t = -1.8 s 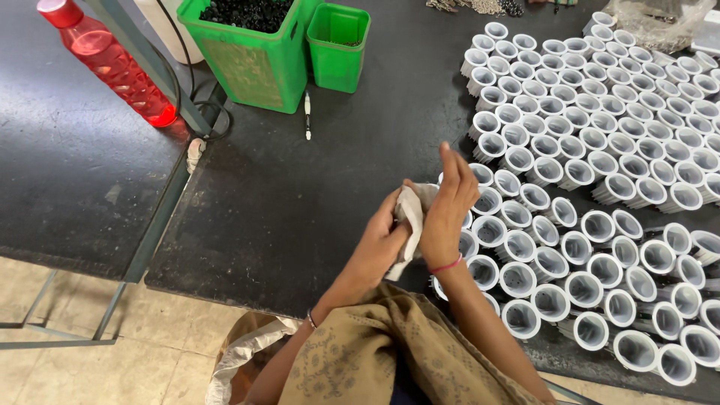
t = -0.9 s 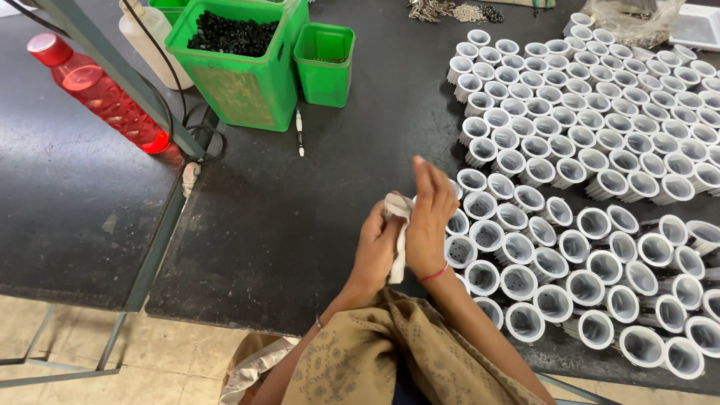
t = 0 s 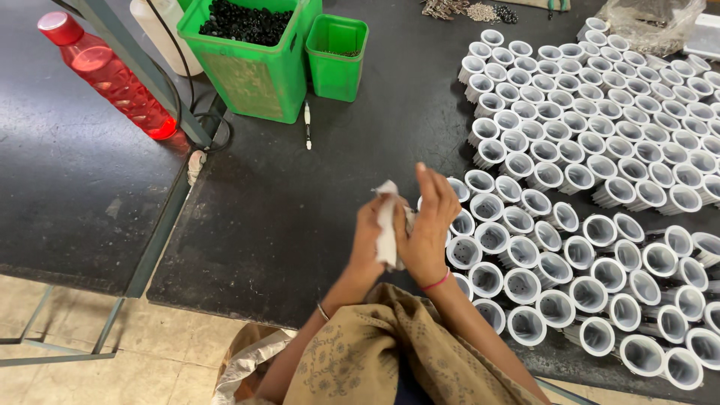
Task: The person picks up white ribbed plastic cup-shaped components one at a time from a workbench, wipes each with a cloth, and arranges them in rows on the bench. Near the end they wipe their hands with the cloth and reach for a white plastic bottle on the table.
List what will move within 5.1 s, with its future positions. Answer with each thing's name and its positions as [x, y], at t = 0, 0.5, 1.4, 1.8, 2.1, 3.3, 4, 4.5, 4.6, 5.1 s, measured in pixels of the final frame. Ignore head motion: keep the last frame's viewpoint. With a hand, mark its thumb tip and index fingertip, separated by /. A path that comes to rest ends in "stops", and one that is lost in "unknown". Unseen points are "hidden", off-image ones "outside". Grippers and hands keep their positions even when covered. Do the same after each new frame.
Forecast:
dirty white cloth: [389, 225] [399, 223] [389, 216] [395, 198] [388, 201] [396, 209] [398, 209] [382, 213] [380, 214] [379, 200]
left hand: [388, 198]/[404, 204] [387, 208]/[400, 198] [363, 195]/[377, 194] [383, 201]/[385, 175] [380, 186]/[388, 181] [388, 199]/[397, 191] [405, 207]/[410, 204] [382, 201]/[396, 205] [379, 197]/[393, 208] [354, 179]/[374, 184]
right hand: [398, 202]/[428, 165] [399, 197]/[451, 159] [445, 196]/[421, 170] [448, 214]/[403, 177] [445, 231]/[398, 185] [482, 225]/[420, 177] [488, 216]/[425, 165] [444, 254]/[403, 183] [450, 250]/[403, 182] [504, 210]/[432, 170]

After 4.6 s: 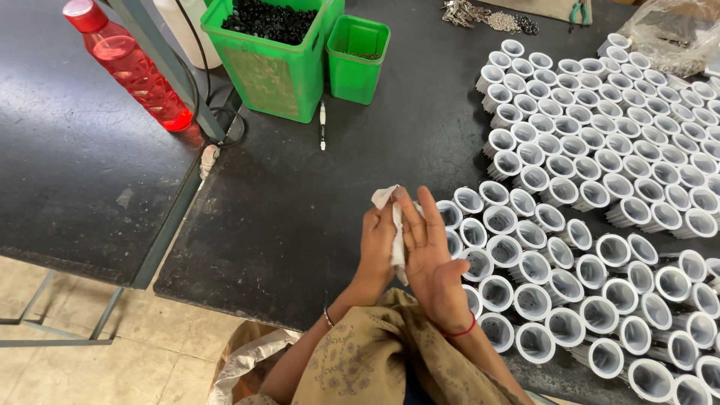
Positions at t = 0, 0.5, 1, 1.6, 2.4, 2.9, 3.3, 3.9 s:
dirty white cloth: [395, 222] [393, 207] [408, 204] [404, 209] [395, 216] [400, 211] [399, 210] [394, 211]
left hand: [392, 203]/[406, 215] [369, 184]/[389, 190] [383, 203]/[403, 197] [375, 201]/[397, 195] [390, 208]/[404, 210] [396, 204]/[409, 199] [396, 210]/[408, 206] [386, 202]/[402, 200]
right hand: [470, 265]/[421, 191] [525, 227]/[450, 181] [455, 264]/[454, 186] [419, 269]/[442, 191] [426, 285]/[417, 205] [439, 279]/[421, 198] [487, 256]/[434, 186] [483, 253]/[419, 198]

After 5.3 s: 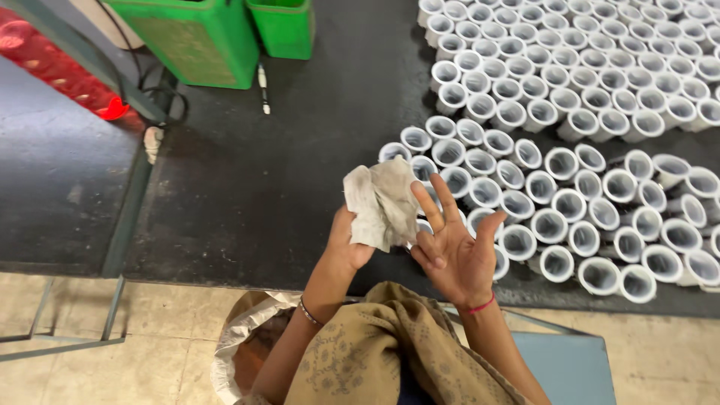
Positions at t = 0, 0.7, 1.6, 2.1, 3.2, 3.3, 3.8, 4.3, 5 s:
dirty white cloth: [381, 204] [420, 232] [403, 242] [412, 241] [414, 227] [424, 227] [392, 231] [424, 228] [422, 234]
left hand: [361, 186]/[386, 177] [396, 221]/[416, 208] [409, 264]/[398, 224] [414, 257]/[405, 223] [395, 220]/[409, 205] [400, 222]/[413, 205] [382, 224]/[388, 201] [423, 252]/[428, 218] [423, 262]/[418, 222]
right hand: [507, 211]/[432, 179] [560, 249]/[487, 211] outside outside outside outside outside outside outside

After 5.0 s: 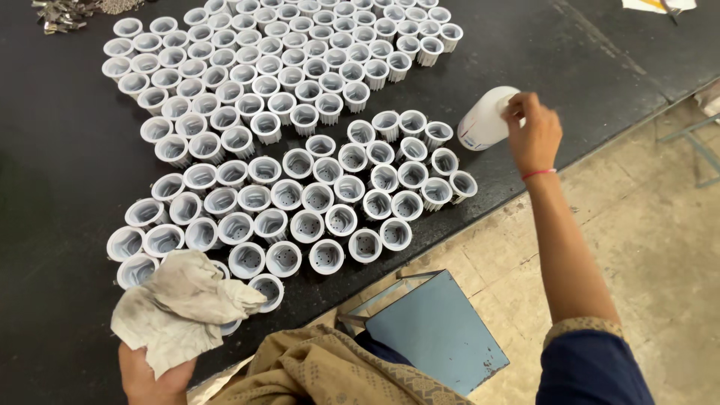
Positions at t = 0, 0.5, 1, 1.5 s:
white plastic bottle with label: [488, 118] [485, 132] [486, 130] [494, 109]
left hand: [199, 335]/[170, 300] [181, 327]/[168, 292] [193, 331]/[177, 296] [167, 321]/[164, 290]
right hand: [509, 114]/[516, 106] [498, 149]/[508, 141] [504, 144]/[508, 132] [515, 122]/[522, 105]

